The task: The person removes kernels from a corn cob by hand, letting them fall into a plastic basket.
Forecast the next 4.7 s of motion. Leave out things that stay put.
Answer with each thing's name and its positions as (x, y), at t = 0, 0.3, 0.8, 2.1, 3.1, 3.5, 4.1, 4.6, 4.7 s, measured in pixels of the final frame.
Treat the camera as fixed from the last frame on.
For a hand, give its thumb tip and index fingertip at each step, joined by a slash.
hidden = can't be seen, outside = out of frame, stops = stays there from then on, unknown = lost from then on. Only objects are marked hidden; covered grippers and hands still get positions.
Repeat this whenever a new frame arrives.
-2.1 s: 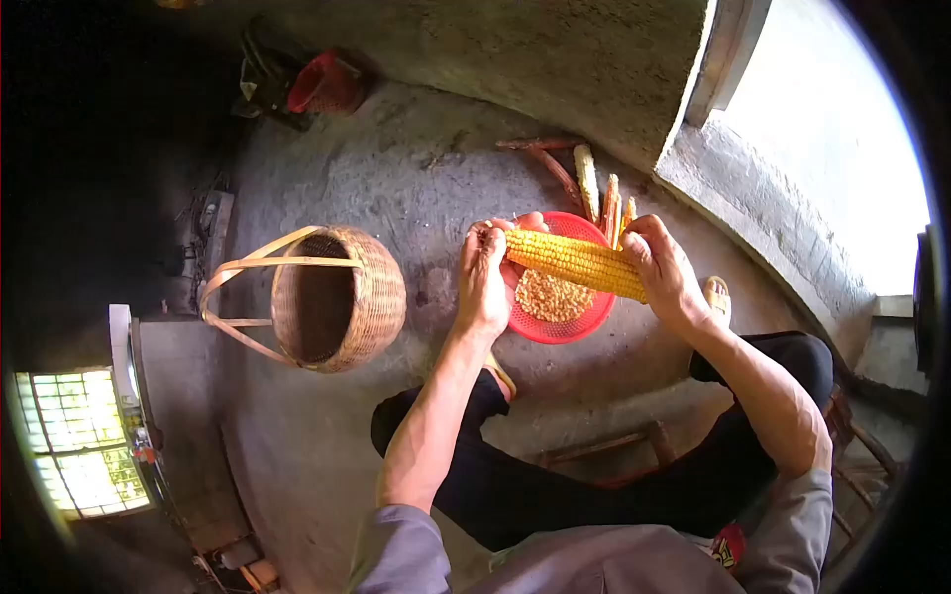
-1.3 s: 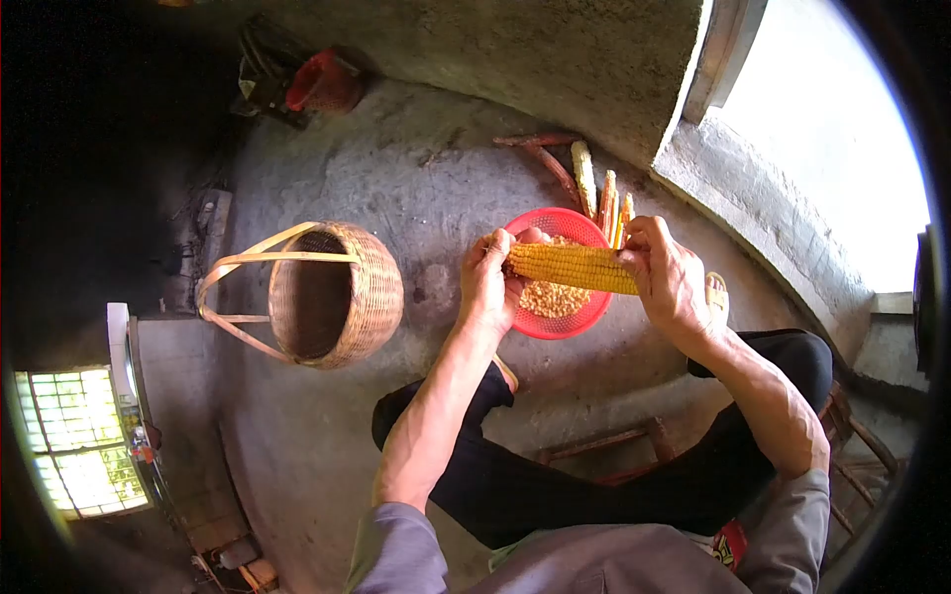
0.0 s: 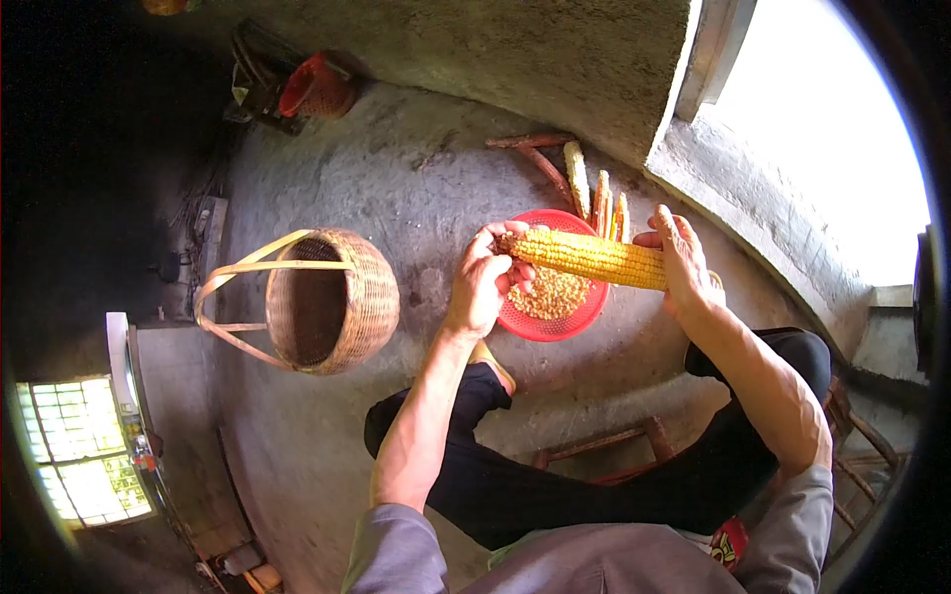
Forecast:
yellow corn cob: (585, 257) (585, 257) (584, 260) (581, 263) (585, 259) (586, 275) (557, 274) (557, 268) (558, 258)
left hand: (509, 249)/(519, 226) (510, 255)/(516, 232) (506, 260)/(515, 236) (508, 265)/(512, 247) (521, 262)/(519, 231) (542, 308)/(535, 264) (531, 335)/(530, 283) (531, 342)/(534, 294) (535, 326)/(527, 278)
right hand: (660, 206)/(650, 218) (654, 206)/(647, 216) (649, 205)/(649, 210) (637, 215)/(644, 216) (645, 207)/(637, 218) (644, 197)/(632, 206) (708, 185)/(591, 198) (698, 291)/(566, 238) (673, 281)/(570, 224)

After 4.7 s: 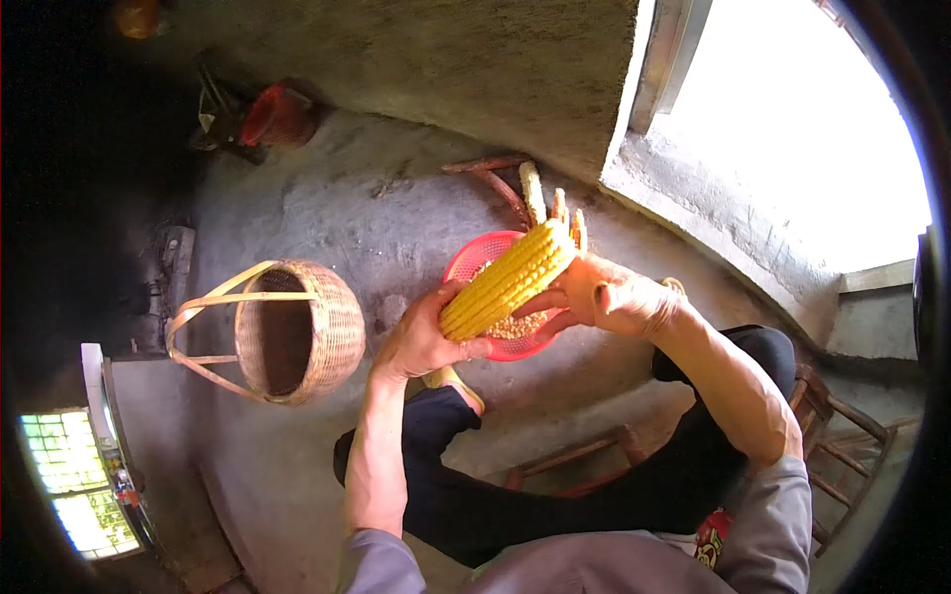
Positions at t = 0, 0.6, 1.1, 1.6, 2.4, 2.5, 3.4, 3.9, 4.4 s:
yellow corn cob: (508, 281) (490, 257) (509, 275) (510, 281) (514, 311) (511, 316) (506, 294) (511, 289) (506, 283)
left hand: (489, 348)/(479, 302) (460, 289)/(439, 255) (463, 298)/(469, 266) (467, 303)/(474, 272) (464, 302)/(483, 282) (466, 300)/(487, 281) (457, 272)/(426, 237) (495, 286)/(464, 245) (461, 274)/(446, 253)
right hand: (613, 297)/(516, 247) (576, 229)/(547, 232) (570, 242)/(547, 245) (570, 243)/(546, 256) (532, 310)/(532, 322) (526, 333)/(528, 332) (551, 270)/(515, 318) (557, 263)/(516, 308) (555, 266)/(518, 307)

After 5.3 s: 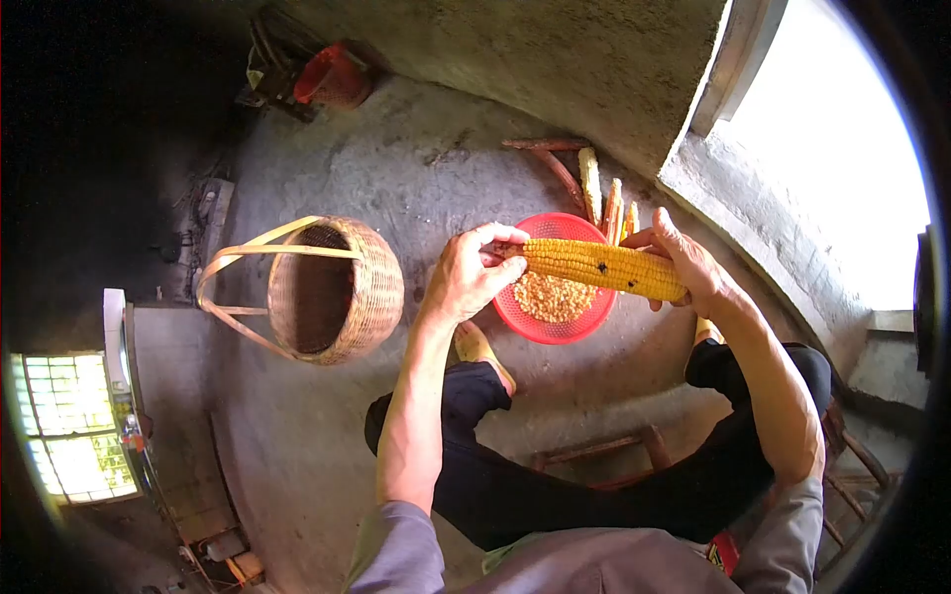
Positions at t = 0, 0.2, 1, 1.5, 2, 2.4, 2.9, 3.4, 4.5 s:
yellow corn cob: (594, 266) (597, 258) (621, 225) (622, 218) (635, 233) (631, 232) (619, 240) (625, 234) (628, 233)
left hand: (517, 262)/(520, 242) (525, 257)/(522, 242) (540, 263)/(536, 248) (537, 252)/(536, 237) (561, 258)/(555, 251) (555, 254)/(551, 246) (548, 260)/(545, 250) (551, 253)/(547, 242) (559, 258)/(551, 247)
right hand: (661, 209)/(626, 252) (664, 203)/(633, 243) (672, 167)/(658, 184) (667, 162)/(655, 172) (701, 170)/(677, 198) (697, 171)/(674, 194) (670, 199)/(660, 202) (685, 180)/(668, 198) (686, 180)/(671, 195)

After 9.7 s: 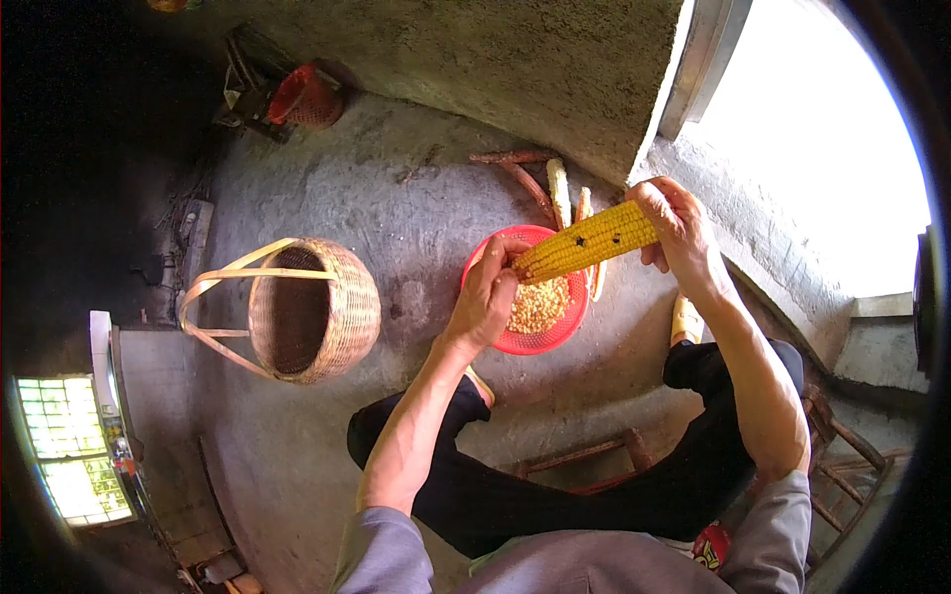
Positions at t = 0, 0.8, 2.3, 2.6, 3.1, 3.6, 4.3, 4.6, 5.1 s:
left hand: (514, 263)/(521, 251) (509, 270)/(518, 257) (533, 272)/(536, 250) (538, 275)/(538, 257) (528, 275)/(529, 263) (524, 275)/(525, 260) (521, 277)/(525, 265) (523, 272)/(525, 262) (532, 276)/(526, 258)

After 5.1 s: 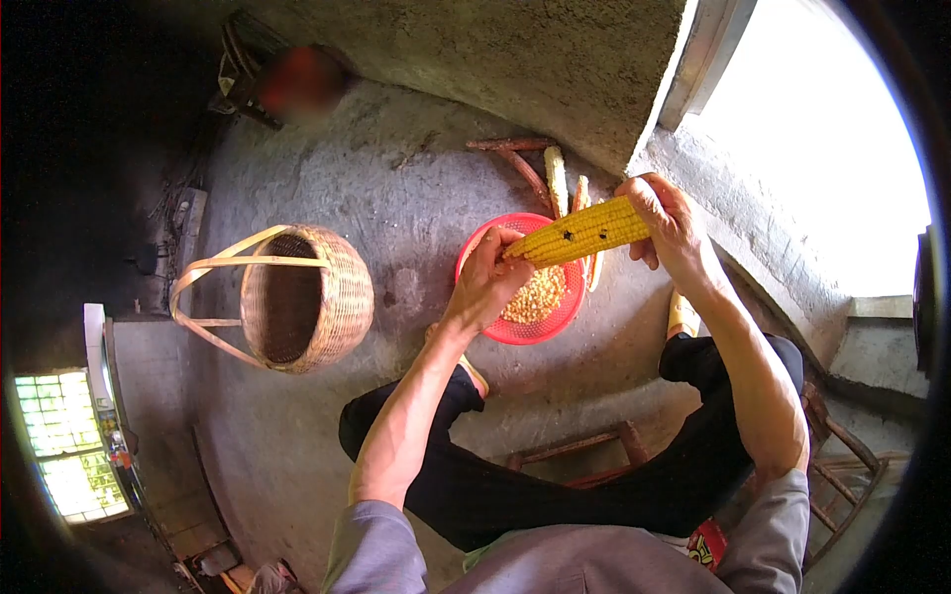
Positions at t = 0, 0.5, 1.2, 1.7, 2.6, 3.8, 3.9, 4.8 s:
yellow corn cob: (580, 235) (583, 234) (575, 246) (572, 253) stops
left hand: (529, 265)/(522, 246) (525, 266)/(523, 249) (526, 258)/(515, 249) (508, 267)/(508, 249) (524, 269)/(514, 252) (524, 268)/(512, 252) (520, 269)/(510, 251) (519, 262)/(510, 249)
right hand: (632, 179)/(622, 200) (638, 174)/(625, 201) (637, 190)/(618, 222) (635, 204)/(614, 234) (635, 202)/(614, 235) (637, 202)/(611, 232) stops

